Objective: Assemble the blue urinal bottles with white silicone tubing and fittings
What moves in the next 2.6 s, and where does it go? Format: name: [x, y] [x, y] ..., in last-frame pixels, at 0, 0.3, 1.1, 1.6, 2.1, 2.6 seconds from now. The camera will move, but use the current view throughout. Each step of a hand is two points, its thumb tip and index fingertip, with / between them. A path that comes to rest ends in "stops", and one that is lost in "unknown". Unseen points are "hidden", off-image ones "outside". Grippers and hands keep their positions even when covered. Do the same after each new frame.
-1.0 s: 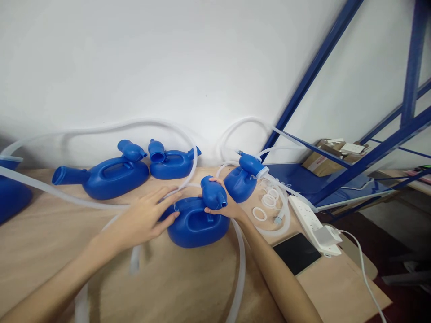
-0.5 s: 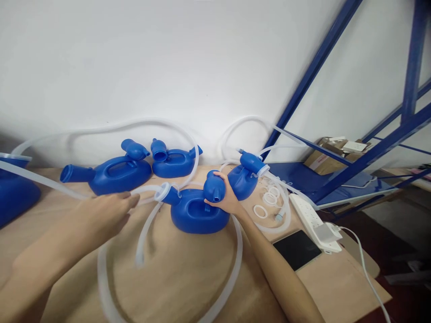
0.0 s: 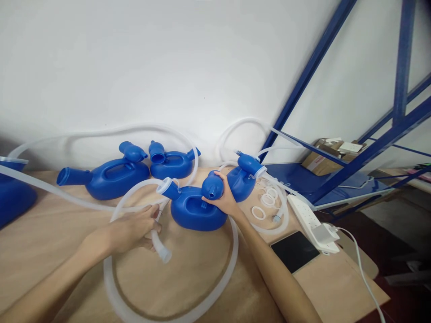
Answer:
blue urinal bottle with funnel spout: [198, 207] [198, 208] [202, 210] [201, 214] [201, 220] [200, 240]
white silicone tube: [197, 312] [175, 292] [176, 296] [175, 295] [171, 286] [167, 298]
left hand: [155, 240]/[157, 233] [170, 253]/[191, 232] [184, 215]/[190, 198] [182, 206]/[177, 217] [186, 201]/[180, 219] [192, 200]/[176, 224]
right hand: [201, 198]/[213, 172] [202, 198]/[213, 172] [200, 210]/[208, 176] [193, 211]/[207, 179] [189, 214]/[204, 181] [190, 217]/[201, 182]

